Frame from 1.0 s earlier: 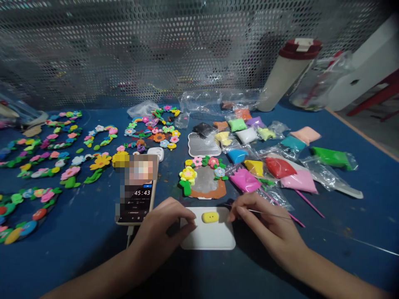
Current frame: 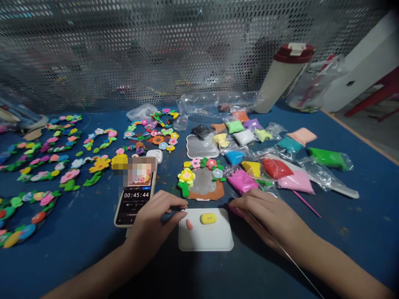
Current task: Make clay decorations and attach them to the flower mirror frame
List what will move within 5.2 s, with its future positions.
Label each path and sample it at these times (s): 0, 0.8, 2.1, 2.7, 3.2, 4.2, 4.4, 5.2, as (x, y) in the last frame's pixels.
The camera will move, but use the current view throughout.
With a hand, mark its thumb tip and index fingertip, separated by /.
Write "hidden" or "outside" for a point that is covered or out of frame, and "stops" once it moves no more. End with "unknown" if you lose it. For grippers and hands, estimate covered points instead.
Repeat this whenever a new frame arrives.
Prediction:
small salmon-pink clay lump: (189, 224) (189, 224) (189, 227) (194, 216) (212, 213) hidden hidden hidden
thin metal needle tool: (265, 231) (244, 221) (244, 220) (249, 227) hidden hidden hidden hidden
left hand: (182, 210)/(186, 208) (179, 205)/(183, 202) (190, 224)/(194, 221) (200, 203)/(197, 220) (220, 213)/(218, 211) (221, 214)/(214, 223) (220, 213)/(215, 224) (223, 216)/(220, 223)

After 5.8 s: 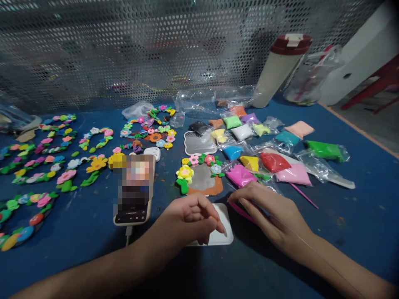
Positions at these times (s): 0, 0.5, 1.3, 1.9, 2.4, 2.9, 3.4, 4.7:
small salmon-pink clay lump: (212, 216) (208, 217) (212, 212) (206, 234) (193, 229) (189, 226) stops
thin metal needle tool: hidden hidden (228, 198) hidden hidden hidden (233, 189) (278, 207)
left hand: (226, 220)/(216, 221) (225, 222)/(211, 218) (221, 214)/(213, 216) (209, 234)/(207, 236) (193, 220)/(190, 225) (188, 222)/(194, 217) (199, 221)/(208, 224) (223, 198)/(235, 206)
right hand: (244, 201)/(232, 204) (245, 200)/(231, 204) (231, 226)/(223, 221) (240, 219)/(240, 221) (234, 221)/(234, 223) (232, 219)/(231, 221) (233, 217)/(227, 214) (261, 199)/(235, 189)

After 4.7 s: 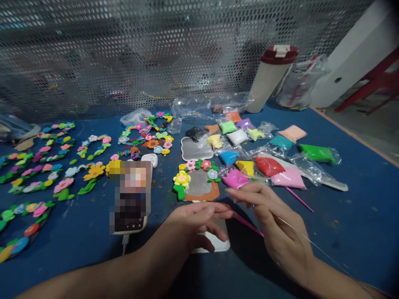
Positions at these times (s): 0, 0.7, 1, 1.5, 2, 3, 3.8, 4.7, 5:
thin metal needle tool: (268, 213) (271, 218) (267, 217) (267, 217) (268, 219) (243, 225) stops
left hand: (218, 205)/(230, 212) (226, 208)/(232, 213) (222, 207)/(232, 214) (221, 206)/(233, 214) (203, 194)/(212, 201) (182, 204)/(186, 216) (197, 220)/(198, 213) (198, 224)/(202, 213) (198, 225)/(201, 214)
right hand: (252, 205)/(228, 196) (250, 210)/(241, 223) (246, 206)/(238, 220) (245, 207)/(237, 221) (248, 210)/(239, 224) (223, 220)/(221, 233) stops

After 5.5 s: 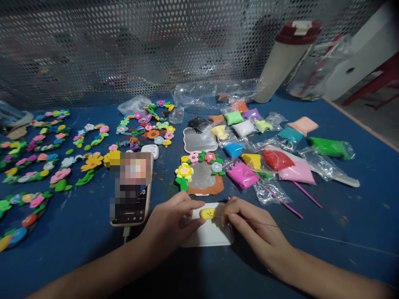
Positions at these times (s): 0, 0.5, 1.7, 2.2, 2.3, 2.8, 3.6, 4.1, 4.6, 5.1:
yellow oval clay piece with a face: (208, 213) (208, 213) (220, 190) (220, 184) stops
left hand: (200, 217)/(205, 207) (199, 219)/(206, 208) (215, 196)/(214, 190) (221, 188)/(216, 185) (220, 189)/(217, 184) (219, 186)/(215, 184) (218, 190)/(210, 186) (217, 191)/(207, 187) (219, 190)/(210, 185) (188, 179)/(189, 190)
right hand: (230, 214)/(226, 227) (228, 215)/(224, 228) (258, 222)/(237, 214) (260, 215)/(240, 208) (260, 214)/(240, 207) (263, 211)/(241, 207) (235, 179)/(230, 178) (222, 183)/(218, 183) (226, 174)/(219, 176) (273, 154)/(270, 162)

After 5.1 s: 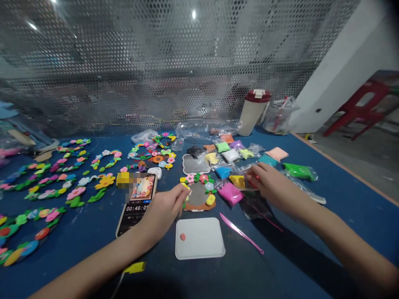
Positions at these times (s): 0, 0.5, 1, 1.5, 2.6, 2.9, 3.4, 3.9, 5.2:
clear bag with a small bit of green clay: (254, 201) (252, 197) (249, 194) (212, 198) (213, 207) (213, 213) (216, 225) (216, 210) (213, 205)
left hand: (186, 192)/(187, 202) (183, 214)/(174, 230) (187, 220)/(180, 233) (229, 228)/(222, 210) (232, 253)/(215, 255) (213, 249)/(216, 260) (223, 282)/(222, 292) (231, 254)/(223, 265) (205, 220)/(204, 222)
right hand: (249, 174)/(250, 181) (252, 180)/(253, 182) (255, 206)/(258, 209) (233, 206)/(229, 204) (215, 246)/(232, 250) (215, 252)/(231, 259) (225, 273)/(233, 274) (222, 251)/(229, 260) (231, 220)/(224, 216)

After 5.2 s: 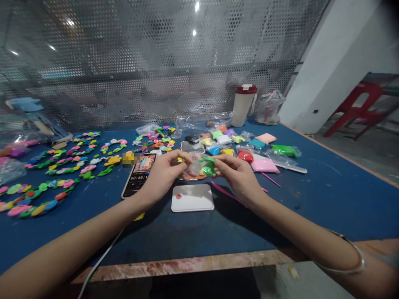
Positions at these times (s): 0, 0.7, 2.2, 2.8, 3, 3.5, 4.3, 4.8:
clear bag with a small bit of green clay: (203, 167) (200, 171) (202, 173) (200, 175) (201, 173) (204, 176) (202, 177) (207, 173)
left hand: (193, 165)/(192, 166) (196, 162)/(201, 176) (206, 180)/(202, 178) (206, 179)/(203, 182) (208, 177)/(207, 178) (209, 176)/(210, 186) (207, 169)/(214, 174) (211, 168)/(215, 178)
right hand: (213, 163)/(208, 164) (206, 172)/(210, 178) (208, 171)/(208, 179) (212, 177)/(215, 188) (229, 162)/(224, 177) (212, 173)/(217, 183) (202, 187)/(204, 168) (204, 177)/(200, 166)

